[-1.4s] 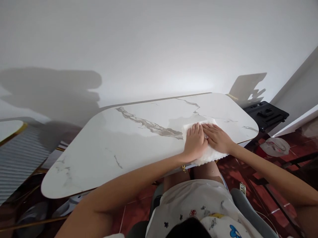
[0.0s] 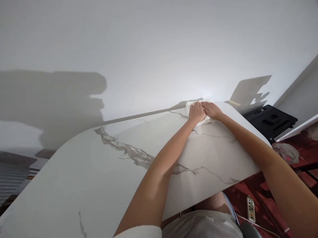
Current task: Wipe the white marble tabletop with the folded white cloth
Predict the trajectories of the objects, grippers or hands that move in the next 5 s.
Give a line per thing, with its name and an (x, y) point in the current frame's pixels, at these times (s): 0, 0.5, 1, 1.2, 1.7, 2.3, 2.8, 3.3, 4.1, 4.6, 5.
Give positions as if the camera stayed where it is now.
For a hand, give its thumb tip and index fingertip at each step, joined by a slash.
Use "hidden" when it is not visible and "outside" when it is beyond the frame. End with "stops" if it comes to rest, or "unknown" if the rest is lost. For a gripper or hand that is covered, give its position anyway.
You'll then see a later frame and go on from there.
folded white cloth: (200, 112) (208, 140) (227, 158) (236, 151) (207, 121) (209, 107) (231, 117) (250, 144) (118, 220) (22, 235) (55, 170)
left hand: (203, 109)/(201, 103) (211, 136)/(209, 125) (231, 154)/(227, 137) (241, 144)/(235, 131) (209, 117)/(207, 110) (212, 104)/(209, 99) (236, 114)/(232, 106) (256, 142)/(251, 128) (117, 213)/(130, 181) (7, 222)/(41, 195) (42, 165)/(65, 155)
right hand: (203, 109)/(198, 104) (212, 136)/(205, 126) (231, 151)/(221, 139) (240, 142)/(230, 132) (211, 117)/(204, 112) (212, 104)/(206, 100) (236, 114)/(229, 109) (256, 140)/(247, 130) (117, 219)/(122, 187) outside/(23, 203) (40, 171)/(56, 153)

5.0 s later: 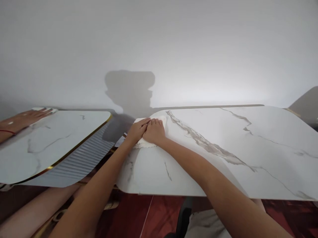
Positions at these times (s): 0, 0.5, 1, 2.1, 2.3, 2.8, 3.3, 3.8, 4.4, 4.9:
folded white cloth: (149, 131) (162, 116) (181, 112) (241, 112) (253, 111) (285, 120) (314, 144) (273, 163) (158, 151) (184, 131)
left hand: (146, 125)/(153, 123) (160, 109)/(165, 109) (181, 107)/(185, 106) (244, 105)/(241, 105) (258, 105)/(255, 104) (292, 114)/(285, 111) outside/(311, 131) (281, 157)/(275, 144) (155, 144)/(162, 134) (183, 125)/(186, 119)
right hand: (145, 128)/(150, 120) (159, 112)/(161, 107) (182, 109)/(182, 107) (244, 111)/(237, 105) (257, 110)/(250, 104) (289, 120)/(278, 112) outside/(303, 131) (277, 159)/(268, 144) (157, 148)/(158, 135) (184, 129)/(184, 120)

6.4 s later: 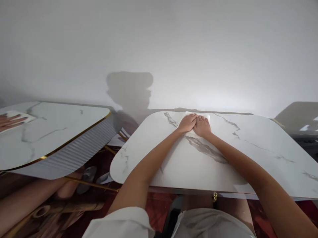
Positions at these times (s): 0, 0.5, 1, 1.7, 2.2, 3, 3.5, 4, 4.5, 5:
folded white cloth: (197, 124) (154, 122) (168, 115) (137, 141) (143, 168) (167, 121) (187, 119) (171, 152) (196, 161) (188, 124)
left hand: (195, 119)/(199, 117) (154, 116)/(158, 113) (167, 110)/(171, 110) (135, 138)/(143, 129) (142, 161)/(146, 149) (168, 116)/(170, 114) (187, 116)/(190, 113) (171, 146)/(175, 136) (195, 155)/(197, 143) (188, 119)/(191, 116)
right hand: (195, 123)/(197, 116) (153, 119)/(156, 114) (167, 113)/(168, 108) (134, 140)/(138, 129) (145, 167)/(144, 150) (168, 119)/(167, 113) (187, 118)/(188, 112) (172, 151)/(174, 138) (198, 160)/(194, 145) (189, 122)/(189, 115)

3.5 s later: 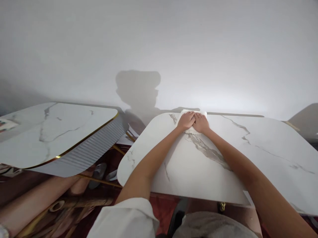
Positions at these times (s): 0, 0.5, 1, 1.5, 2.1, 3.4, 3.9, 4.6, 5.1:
folded white cloth: (194, 121) (178, 155) (204, 166) (195, 126) (207, 119) (229, 161) (210, 123) (228, 126) (224, 156)
left hand: (193, 117)/(197, 115) (178, 149)/(182, 139) (203, 159)/(204, 146) (195, 121)/(198, 117) (208, 114)/(210, 113) (225, 151)/(230, 143) (209, 118)/(211, 115) (226, 121)/(228, 119) (222, 152)/(224, 143)
right hand: (193, 120)/(194, 113) (179, 154)/(181, 140) (206, 166)/(202, 149) (195, 124)/(196, 117) (208, 116)/(207, 111) (231, 159)/(227, 145) (213, 119)/(211, 115) (228, 123)/(228, 118) (227, 156)/(225, 143)

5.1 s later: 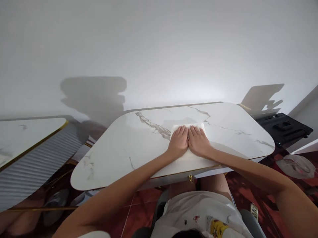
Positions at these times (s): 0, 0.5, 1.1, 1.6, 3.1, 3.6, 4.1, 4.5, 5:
folded white cloth: (189, 140) (210, 143) (188, 114) (200, 110) hidden (212, 164) (216, 125) (206, 111) (220, 115)
left hand: (186, 137)/(189, 129) (208, 138)/(209, 129) (188, 110)/(189, 107) (200, 105)/(200, 104) unknown
right hand: (190, 139)/(188, 129) (211, 138)/(205, 129) (189, 110)/(187, 108) (201, 106)/(199, 104) (205, 124)/(204, 115) (217, 154)/(209, 143) (218, 120)/(214, 114) (209, 106)/(206, 103) (224, 110)/(221, 107)

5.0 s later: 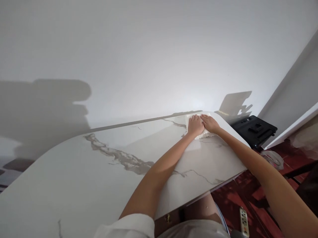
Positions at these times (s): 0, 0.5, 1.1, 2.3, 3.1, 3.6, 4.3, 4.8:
folded white cloth: (200, 126) (220, 154) (223, 128) (122, 134) (4, 214) outside (63, 161) (90, 142)
left hand: (201, 122)/(199, 116) (223, 147)/(217, 137) (224, 124)/(222, 118) (119, 129)/(125, 125) outside/(19, 183) outside/(16, 221) (58, 155)/(66, 147) (86, 136)/(94, 130)
right hand: (203, 121)/(200, 116) (224, 145)/(218, 137) (226, 123)/(221, 119) (121, 129)/(124, 124) outside/(10, 183) outside/(3, 230) (61, 153)/(64, 147) (88, 136)/(92, 130)

